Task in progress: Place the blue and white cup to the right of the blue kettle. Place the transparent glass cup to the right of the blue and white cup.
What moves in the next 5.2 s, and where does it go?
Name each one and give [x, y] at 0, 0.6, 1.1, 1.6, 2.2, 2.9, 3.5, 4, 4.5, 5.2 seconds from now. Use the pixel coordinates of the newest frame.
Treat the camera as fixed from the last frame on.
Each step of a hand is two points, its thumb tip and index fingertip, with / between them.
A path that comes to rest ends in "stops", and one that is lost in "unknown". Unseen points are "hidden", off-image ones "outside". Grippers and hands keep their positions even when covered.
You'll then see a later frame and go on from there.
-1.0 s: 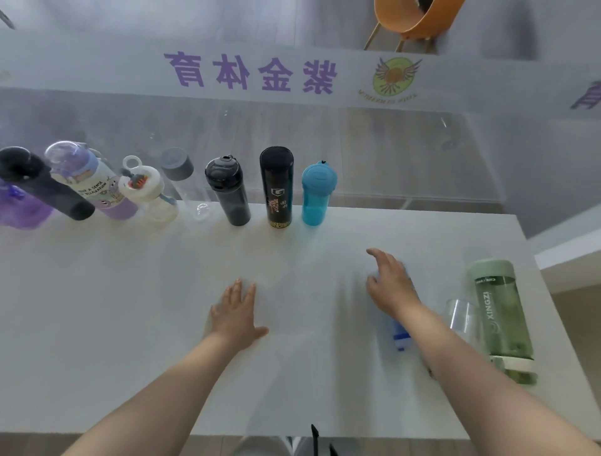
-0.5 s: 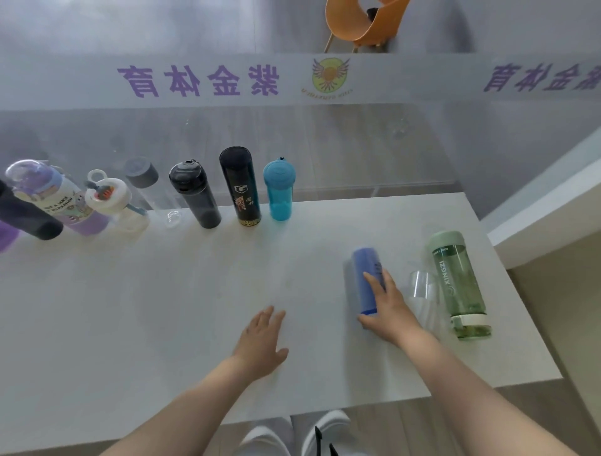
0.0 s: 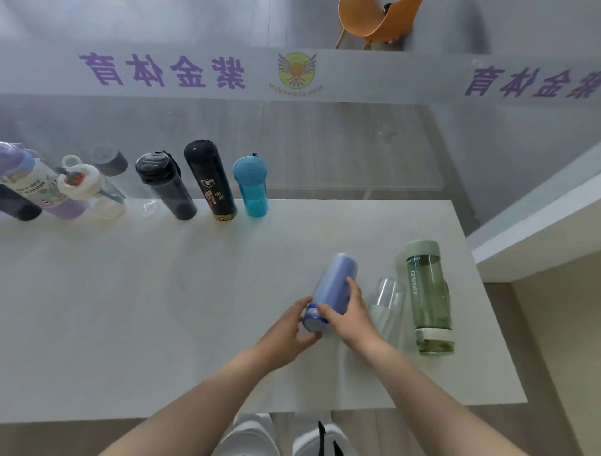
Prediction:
blue and white cup: [330, 291] [335, 286] [345, 259] [327, 215] [301, 183] stops
transparent glass cup with beige lid: [383, 315] [383, 315] [383, 315] [383, 315] [383, 315] [383, 315] [383, 315] [364, 312] [367, 282] [358, 241]
left hand: [321, 333]/[313, 300] [333, 287]/[326, 275] [321, 260]/[329, 258] [284, 302]/[257, 262] [286, 309]/[256, 265] [285, 310]/[256, 264] [285, 311]/[256, 265] [285, 311]/[257, 265] [285, 310]/[256, 265] [266, 295]/[254, 273]
right hand: [317, 304]/[347, 278] [356, 301]/[349, 271] [338, 275]/[357, 234] [321, 223]/[335, 193] [294, 184]/[310, 157] [323, 217]/[336, 185] [388, 313]/[348, 290] [377, 348]/[351, 306] [357, 305]/[369, 268] [343, 260]/[360, 237]

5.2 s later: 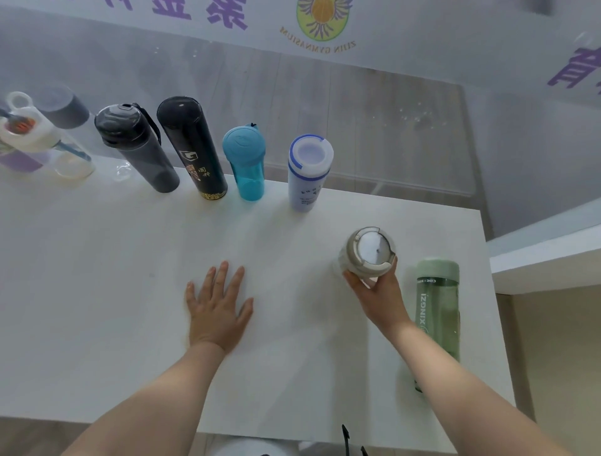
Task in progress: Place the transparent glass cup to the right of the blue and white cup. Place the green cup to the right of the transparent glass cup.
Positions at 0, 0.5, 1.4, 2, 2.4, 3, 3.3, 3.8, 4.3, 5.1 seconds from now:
transparent glass cup with beige lid: [367, 257] [363, 196] [359, 184] stops
tall green cup: [438, 322] [438, 322] [438, 322] [439, 328] [436, 328] [439, 333] [436, 335] [463, 329] [456, 288] [430, 183]
left hand: [248, 298]/[239, 269] [242, 299]/[238, 272] [242, 299]/[237, 270] [346, 348]/[349, 322] [427, 403]/[419, 333] [428, 376]/[441, 328] [441, 357]/[478, 330] [403, 331]/[421, 271] [313, 307]/[295, 248] [314, 313]/[294, 248]
right hand: [344, 273]/[370, 248] [344, 210]/[368, 195] [384, 258]/[398, 231] [433, 361]/[467, 336] [433, 351]/[457, 336] [452, 367]/[477, 322] [425, 363]/[454, 303] [442, 358]/[498, 322] [431, 304]/[473, 283] [406, 196]/[447, 180]

